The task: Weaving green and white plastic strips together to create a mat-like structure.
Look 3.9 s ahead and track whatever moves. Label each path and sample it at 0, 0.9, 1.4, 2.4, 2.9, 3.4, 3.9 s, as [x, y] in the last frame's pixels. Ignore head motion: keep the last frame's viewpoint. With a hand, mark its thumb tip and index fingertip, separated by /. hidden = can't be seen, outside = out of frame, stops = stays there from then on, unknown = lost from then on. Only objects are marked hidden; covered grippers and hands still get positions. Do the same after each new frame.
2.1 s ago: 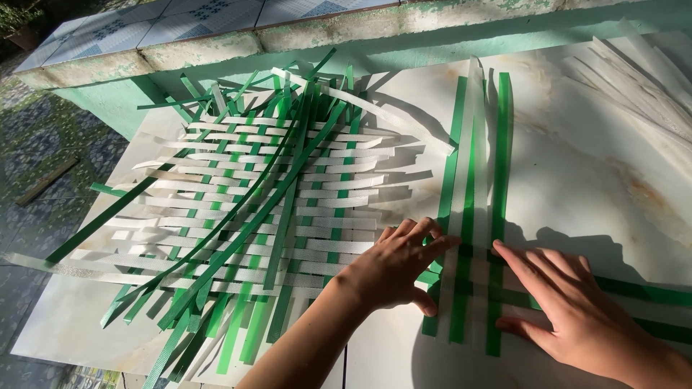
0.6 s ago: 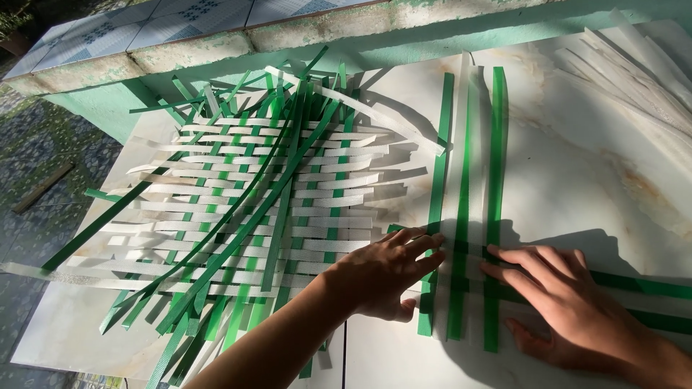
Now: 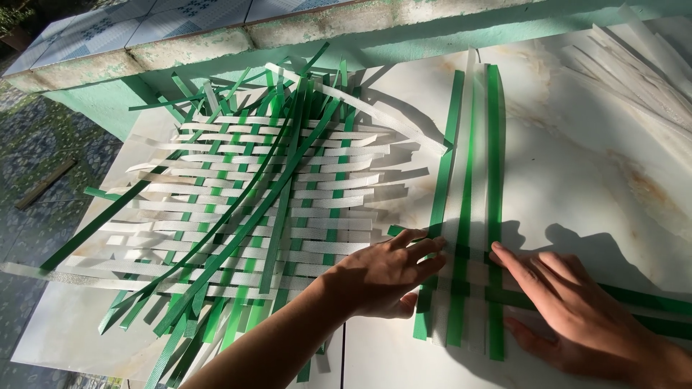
left hand: [420, 306]/[445, 262] [462, 340]/[463, 239] [461, 337]/[476, 240] [452, 342]/[458, 216] [422, 323]/[443, 221] [434, 332]/[450, 216] [428, 329]/[453, 223]
right hand: [502, 321]/[496, 249] [508, 337]/[523, 226] [501, 332]/[510, 230] [496, 336]/[516, 230] [495, 336]/[522, 228] [497, 335]/[520, 228] [488, 338]/[506, 230]

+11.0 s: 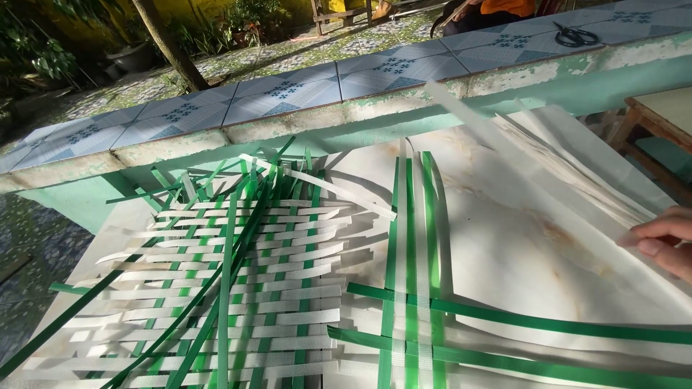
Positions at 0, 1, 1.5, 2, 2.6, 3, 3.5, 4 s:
translucent white plastic strip: [616, 232] [557, 297] hidden hidden [570, 310] [559, 282] [543, 291] [540, 272]
right hand: [638, 243]/[626, 237] [578, 294]/[585, 307] unknown

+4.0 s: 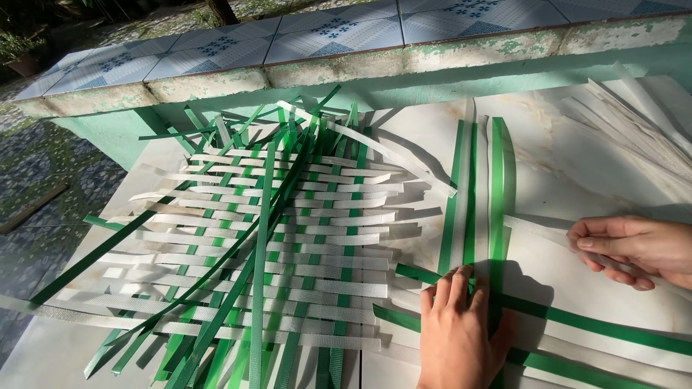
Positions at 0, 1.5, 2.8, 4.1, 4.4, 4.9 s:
translucent white plastic strip: [638, 276] [618, 238] [599, 236] [596, 233] [592, 224] [598, 214]
left hand: [511, 313]/[483, 278] [507, 313]/[484, 279] [510, 312]/[460, 252] [511, 312]/[465, 256] [511, 313]/[466, 258] [510, 316]/[480, 268]
right hand: [575, 243]/[576, 257] [518, 210]/[523, 232] [511, 211]/[521, 227] [511, 215]/[540, 216] [510, 206]/[540, 214] [512, 192]/[540, 199]

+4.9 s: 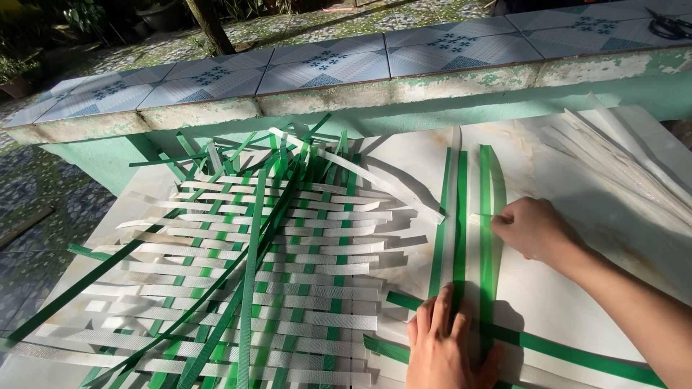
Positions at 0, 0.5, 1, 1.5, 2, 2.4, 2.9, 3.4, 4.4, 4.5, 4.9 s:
translucent white plastic strip: [578, 243] [578, 244] [575, 242] [570, 245] [564, 252] [568, 249] [565, 246] [570, 248] [580, 263] [584, 273] [562, 278]
left hand: [499, 348]/[469, 299] [500, 349]/[469, 302] [503, 350]/[460, 293] [502, 353]/[460, 295] [503, 352]/[458, 291] [502, 353]/[459, 289] [502, 356]/[458, 289] [502, 353]/[458, 289] [504, 349]/[460, 291] [502, 346]/[464, 304] [505, 347]/[437, 277]
right hand: [497, 221]/[523, 228] [493, 219]/[508, 240] [498, 226]/[504, 239] [497, 229]/[504, 240] [496, 236]/[493, 239] [498, 231]/[503, 222] [501, 227]/[502, 215] [497, 236]/[505, 206] [578, 288]/[573, 259] [597, 289]/[581, 266] [575, 289]/[552, 263]

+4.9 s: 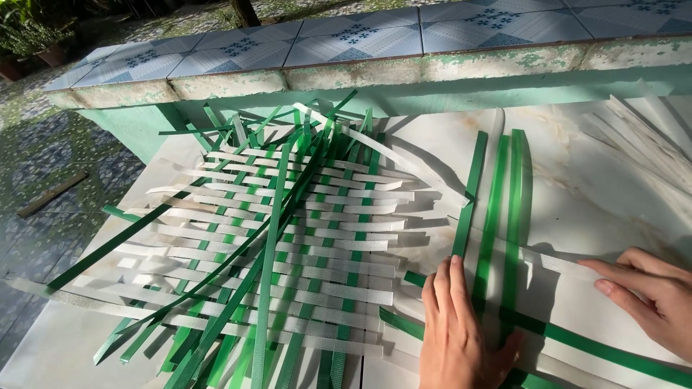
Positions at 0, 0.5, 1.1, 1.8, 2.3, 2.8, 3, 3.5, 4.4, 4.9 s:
small green and white strip weave: [479, 300] [482, 306] [482, 305] [485, 313] [485, 316] [485, 317] [484, 317] [483, 318] [489, 326] [478, 328]
translucent white plastic strip: [589, 272] [578, 318] [583, 315] [594, 323] [595, 327] [602, 325] [609, 328] [668, 342] [619, 341] [618, 339]
left hand: [523, 334]/[457, 259] [524, 334]/[457, 260] [522, 336]/[464, 271] [522, 339]/[478, 284] [528, 336]/[464, 271] [523, 330]/[465, 276] [522, 331]/[469, 275] [521, 332]/[471, 277] [464, 311]/[469, 269] [426, 357]/[454, 266]
right hand: [603, 284]/[581, 256] [571, 325]/[559, 319] [580, 319]/[586, 323] [564, 320]/[545, 301] [570, 323]/[543, 302] [576, 316]/[561, 301] [570, 313]/[571, 316] [579, 310]/[597, 321] [513, 386]/[547, 313] outside/[542, 315]

